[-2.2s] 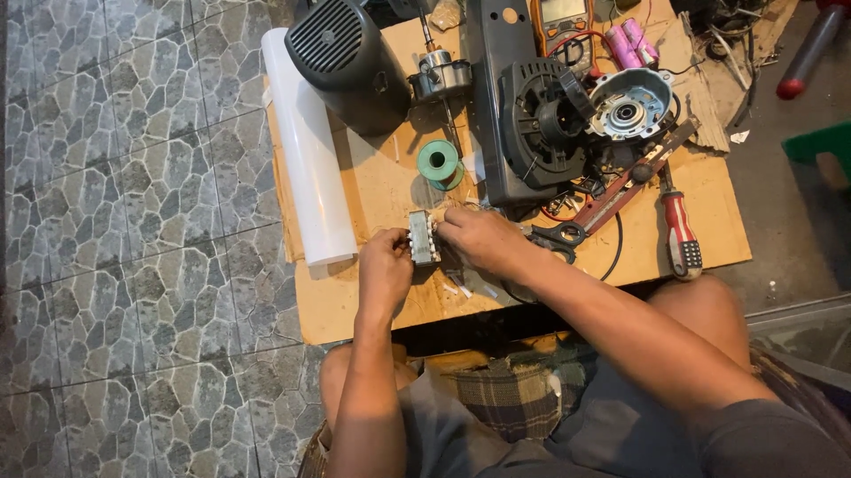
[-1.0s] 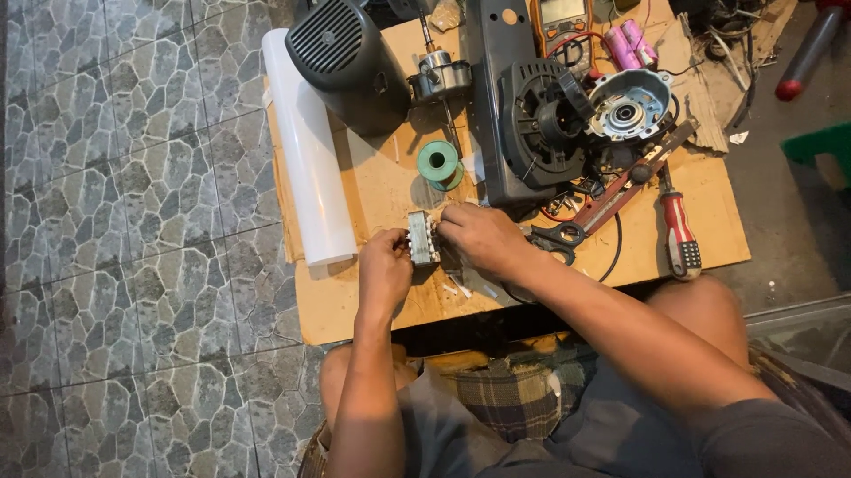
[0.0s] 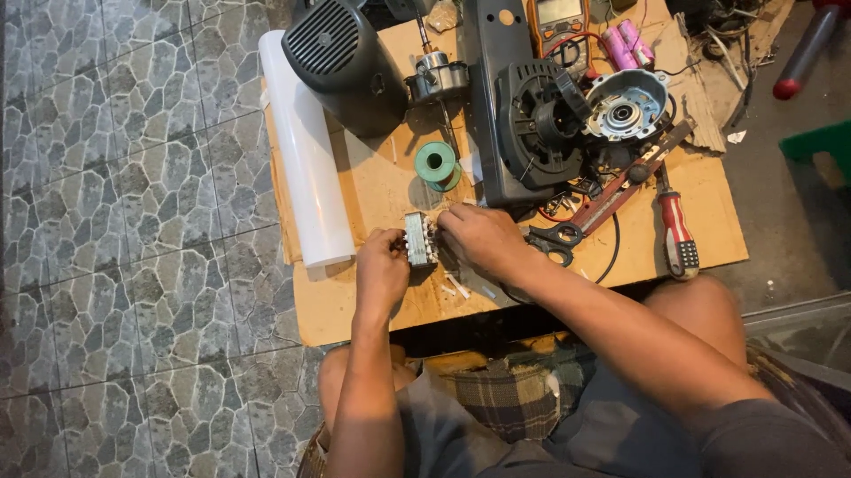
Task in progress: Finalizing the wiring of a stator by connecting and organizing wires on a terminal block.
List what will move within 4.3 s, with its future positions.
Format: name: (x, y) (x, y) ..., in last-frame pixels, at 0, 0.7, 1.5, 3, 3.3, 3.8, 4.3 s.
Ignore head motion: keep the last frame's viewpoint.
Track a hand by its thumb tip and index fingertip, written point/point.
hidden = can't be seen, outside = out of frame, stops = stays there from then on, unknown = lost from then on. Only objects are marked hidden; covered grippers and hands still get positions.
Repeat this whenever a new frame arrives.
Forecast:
left hand: (399, 251)/(409, 240) (399, 253)/(410, 244) (400, 252)/(411, 239) (435, 261)/(416, 244) (436, 258)/(416, 242) (432, 261)/(410, 278) (429, 260)/(408, 277)
right hand: (446, 231)/(450, 227) (444, 233)/(443, 226) (455, 239)/(448, 233) (450, 235)/(450, 228) (449, 246)/(455, 246) (459, 253)/(458, 257) (460, 256)/(462, 259)

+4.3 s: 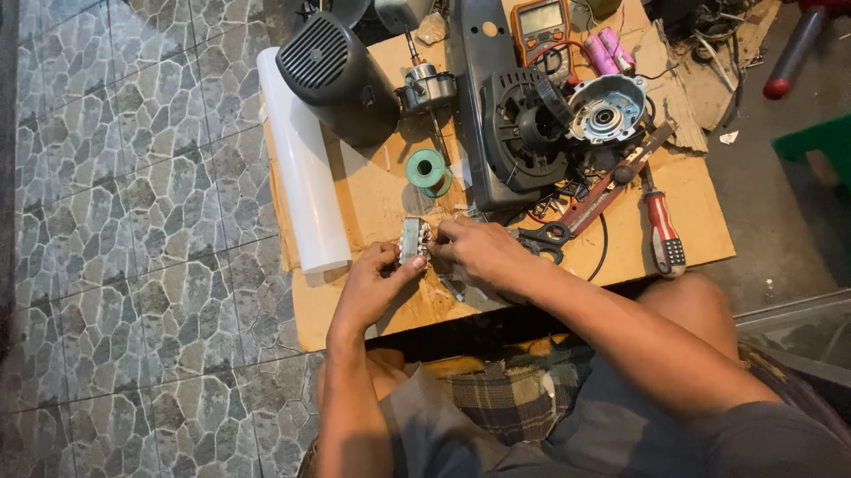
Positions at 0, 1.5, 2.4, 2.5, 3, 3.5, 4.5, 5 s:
small grey stator with white terminals and label: (414, 242) (417, 242) (395, 241) (392, 235) (397, 232) stops
soldering iron with metal shaft: hidden hidden hidden hidden hidden hidden (489, 238) (474, 252)
left hand: (420, 263)/(400, 280) (439, 278)/(405, 213) (399, 239)/(388, 216) (399, 233)/(387, 214) (402, 243)/(379, 222) (404, 245)/(390, 216) (403, 240)/(400, 240) (401, 244)/(405, 243)
right hand: (452, 259)/(453, 261) (439, 267)/(409, 206) (436, 252)/(442, 250) (438, 253)/(442, 250) (436, 249)/(431, 245) (439, 257)/(435, 254) (496, 270)/(505, 242) (478, 262)/(470, 248)

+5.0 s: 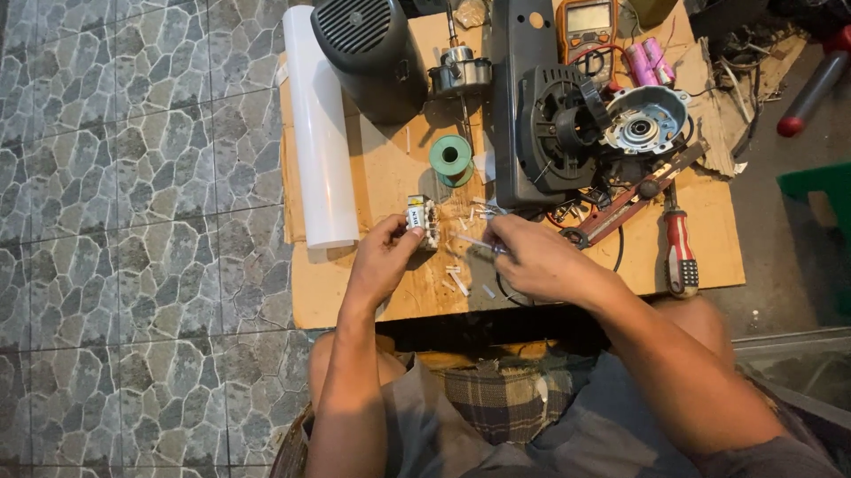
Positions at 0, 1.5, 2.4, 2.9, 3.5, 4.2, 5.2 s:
soldering iron with metal shaft: (495, 250) (483, 246) (473, 239) (488, 249) (485, 256) (468, 238) (471, 236)
right hand: (499, 260)/(490, 245) (479, 248)/(467, 239) (475, 251)/(469, 242) (496, 255)/(489, 247) (492, 260)/(484, 251) (475, 247)/(458, 238) (475, 245)/(468, 241)

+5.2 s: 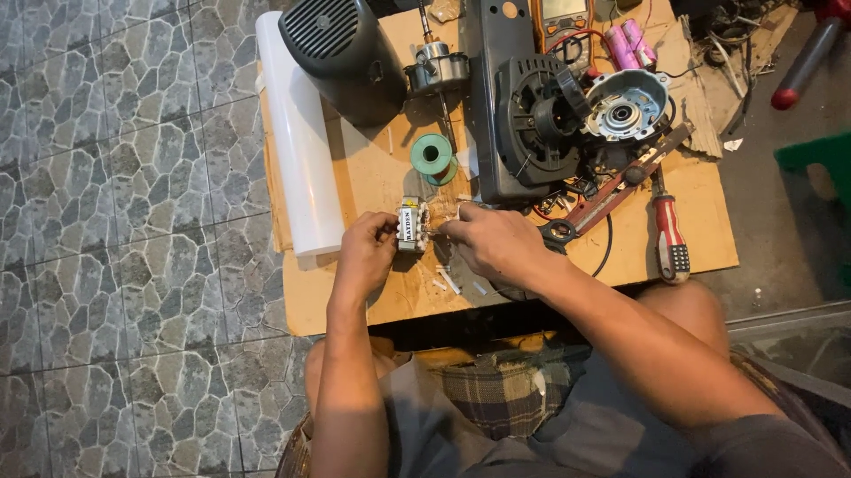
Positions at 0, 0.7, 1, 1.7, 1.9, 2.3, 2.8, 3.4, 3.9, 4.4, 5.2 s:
green spool of copper wire: (433, 158) (433, 158) (433, 158) (433, 158) (433, 158) (433, 158) (433, 158) (433, 158) (433, 158) (410, 157) (412, 151)
soldering iron with metal shaft: (452, 236) (449, 255) hidden hidden hidden hidden hidden (418, 283) stops
left hand: (392, 238)/(400, 225) (389, 236)/(400, 222) (388, 234)/(401, 224) (386, 234)/(395, 228) (383, 234)/(389, 229) (385, 229)/(382, 222) (414, 261)/(396, 219) (427, 249)/(396, 219) (426, 253)/(398, 222) stops
right hand: (462, 244)/(456, 240) (483, 258)/(472, 250) (448, 250)/(448, 238) (437, 248)/(438, 246) (438, 249)/(439, 248) (442, 247)/(438, 247) (447, 247)/(442, 253) (455, 241)/(448, 237) (435, 192)/(436, 173) (392, 174)/(408, 122) (433, 162)/(405, 144)

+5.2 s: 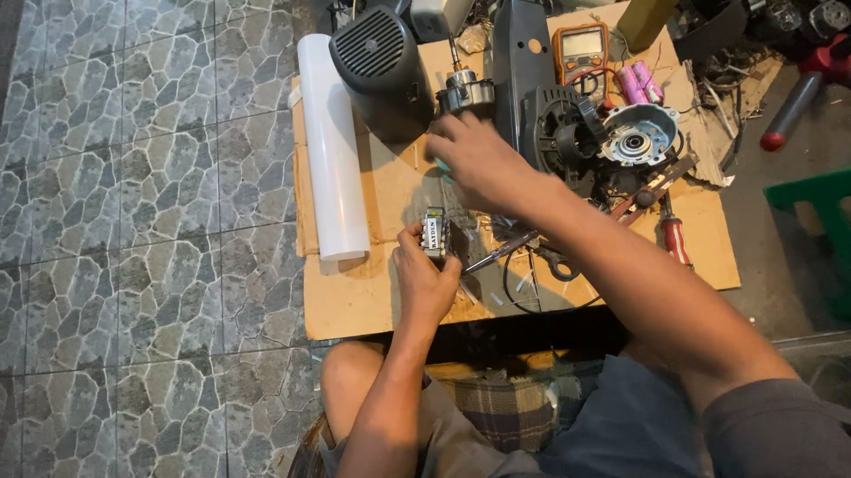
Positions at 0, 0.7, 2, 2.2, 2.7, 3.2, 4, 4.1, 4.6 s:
small grey stator with white terminals and label: (433, 234) (426, 242) stops
green spool of copper wire: (445, 162) (457, 165) (457, 165) (457, 165) (463, 194) (436, 185) (389, 206) (392, 203) (416, 170)
left hand: (449, 264)/(422, 231) (440, 260)/(426, 262) (442, 256)/(423, 262) (441, 257)/(423, 261) (444, 261)/(423, 261) (438, 267)/(425, 268) (439, 262)/(422, 266) (440, 262)/(423, 267) (438, 258)/(415, 250)
right hand: (461, 175)/(436, 156) (468, 255)/(465, 250) (468, 246)/(478, 242) (471, 254)/(479, 250) (460, 241)/(472, 229) (453, 203)/(431, 157) (414, 200)/(424, 181) (407, 197)/(420, 193) (442, 164)/(449, 156)

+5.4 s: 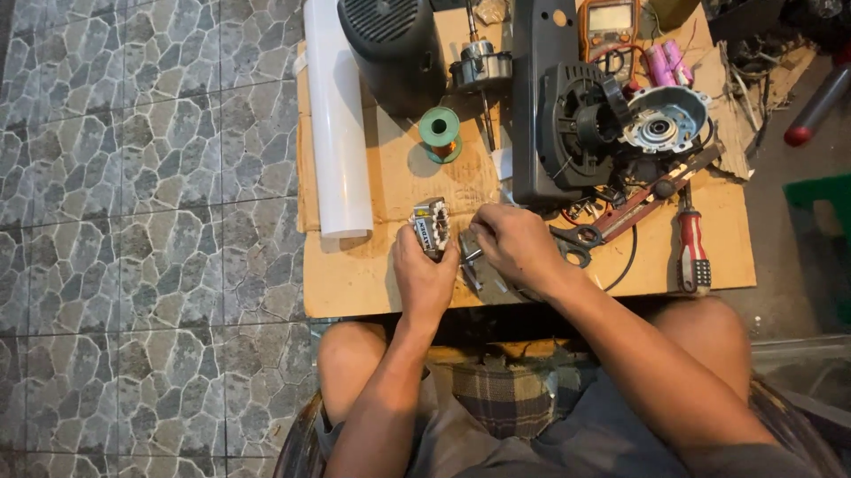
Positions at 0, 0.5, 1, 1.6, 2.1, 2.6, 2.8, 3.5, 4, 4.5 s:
soldering iron with metal shaft: (476, 255) (476, 255) (476, 255) (476, 255) (491, 272) (569, 222) (577, 220) (596, 208) stops
right hand: (477, 228)/(480, 227) (468, 219)/(475, 220) (474, 221)/(478, 220) (471, 218)/(467, 206) (497, 269)/(485, 260) (583, 211)/(589, 198) (602, 204)/(618, 193) (479, 217)/(483, 216) (469, 210)/(476, 215) (474, 222)/(467, 211)

